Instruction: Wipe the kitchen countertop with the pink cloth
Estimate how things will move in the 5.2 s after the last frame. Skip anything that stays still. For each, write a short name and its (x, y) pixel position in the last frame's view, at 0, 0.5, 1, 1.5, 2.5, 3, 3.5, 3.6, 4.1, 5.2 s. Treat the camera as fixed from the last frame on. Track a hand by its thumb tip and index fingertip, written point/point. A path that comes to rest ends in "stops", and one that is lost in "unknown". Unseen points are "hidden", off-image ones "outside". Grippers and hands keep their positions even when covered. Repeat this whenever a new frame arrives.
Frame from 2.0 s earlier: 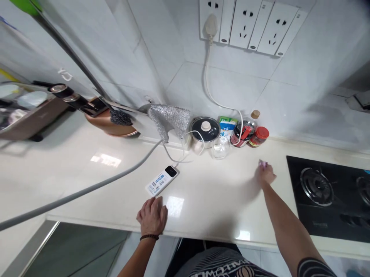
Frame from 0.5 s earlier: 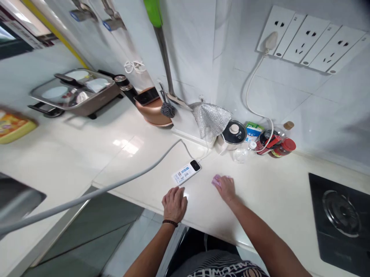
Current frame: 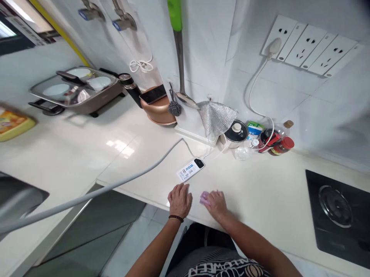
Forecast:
pink cloth: (205, 199) (270, 212) (219, 212) (291, 224) (274, 224) (273, 224) (272, 225) (273, 225) (245, 198) (217, 190)
clear plastic bottle: (246, 151) (246, 151) (246, 151) (246, 151) (251, 160) (240, 194) (252, 162) (250, 154) stops
left hand: (188, 193)/(188, 185) (189, 194)/(189, 185) (190, 194)/(189, 184) (208, 193)/(207, 186) (252, 169)/(250, 153) (239, 201)/(248, 193) (252, 168)/(250, 152) (252, 164)/(247, 149) (224, 178)/(221, 165) (192, 196)/(194, 182)
right hand: (204, 200)/(205, 194) (268, 211)/(269, 211) (217, 213)/(219, 208) (290, 222)/(290, 222) (273, 228)/(273, 223) (274, 228)/(274, 223) (273, 228)/(273, 223) (273, 228)/(273, 223) (246, 206)/(246, 199) (216, 200)/(214, 188)

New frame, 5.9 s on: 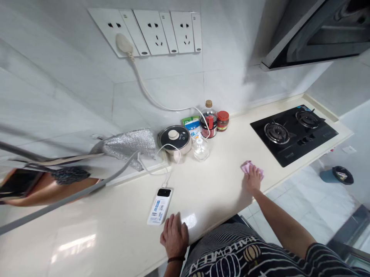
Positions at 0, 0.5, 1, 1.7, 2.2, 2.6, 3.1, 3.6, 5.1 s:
pink cloth: (250, 168) (206, 201) (264, 172) (272, 160) (223, 165) (257, 139) (214, 155) (246, 127) (248, 142)
left hand: (181, 224)/(176, 212) (181, 224)/(177, 214) (183, 222)/(177, 211) (190, 216)/(182, 208) (188, 216)/(180, 208) stops
right hand: (248, 172)/(250, 165) (205, 208)/(204, 207) (264, 175)/(265, 169) (272, 163)/(273, 157) (227, 167)/(222, 161) (257, 138)/(258, 135) (216, 157)/(211, 152) (245, 125)/(247, 124) (248, 142)/(249, 139)

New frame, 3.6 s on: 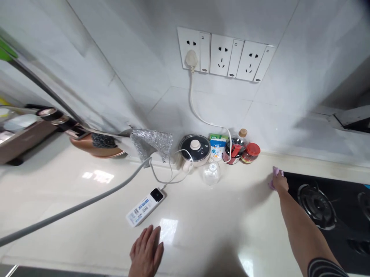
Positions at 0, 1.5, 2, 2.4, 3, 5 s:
pink cloth: (276, 174) (270, 195) (209, 203) (218, 226) (177, 242) hidden
white power bank: (146, 206) (146, 206) (146, 206) (146, 206) (148, 210) outside
left hand: (158, 244)/(159, 229) (159, 244)/(160, 228) (161, 245)/(163, 229) (160, 248)/(163, 231) (142, 227)/(132, 210) outside
right hand: (276, 171)/(280, 171) (271, 196)/(273, 191) (210, 211)/(209, 199) (221, 237)/(221, 220) (177, 254)/(176, 236) unknown

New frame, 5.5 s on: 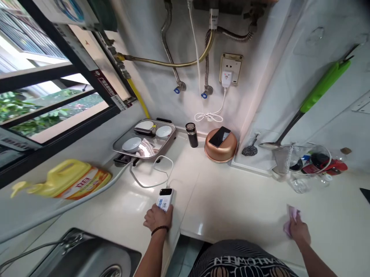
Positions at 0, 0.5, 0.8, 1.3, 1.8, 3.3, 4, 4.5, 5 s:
pink cloth: hidden (251, 183) (240, 197) (295, 220) (295, 220) (295, 220) (265, 208) (250, 183) (243, 198)
clear plastic bottle: (309, 183) (309, 183) (309, 183) (309, 183) hidden (318, 192) stops
left hand: (169, 204)/(156, 206) (175, 203)/(160, 198) (200, 206)/(193, 196) (220, 207)/(215, 197) (220, 216)/(216, 206) (214, 212)/(210, 204) (203, 212)/(199, 205) stops

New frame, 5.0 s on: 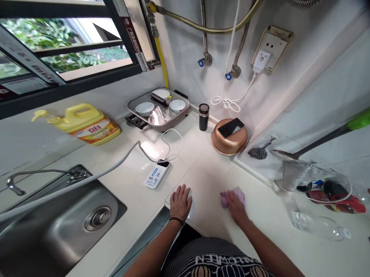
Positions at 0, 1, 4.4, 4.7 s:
pink cloth: (232, 198) (218, 163) (217, 210) (244, 232)
left hand: (189, 197)/(189, 189) (188, 199)/(190, 191) (175, 225)/(173, 225) (186, 203)/(187, 207)
right hand: (230, 204)/(224, 195) (215, 168)/(210, 159) (214, 220)/(206, 213) (242, 241)/(233, 232)

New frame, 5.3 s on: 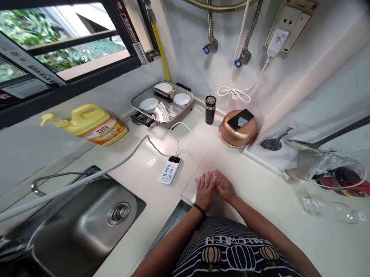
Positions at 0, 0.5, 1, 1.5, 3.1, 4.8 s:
pink cloth: (210, 177) (194, 156) (196, 182) (218, 156) (184, 127) (200, 176)
left hand: (214, 189)/(216, 179) (201, 163)/(200, 156) (201, 190)/(204, 181) (225, 164)/(225, 157) (193, 129)/(190, 123) (204, 183)/(203, 174)
right hand: (218, 184)/(215, 174) (266, 215)/(270, 205) (264, 218)/(270, 207) (264, 217)/(269, 207) (256, 226)/(261, 217) (319, 203)/(334, 211)

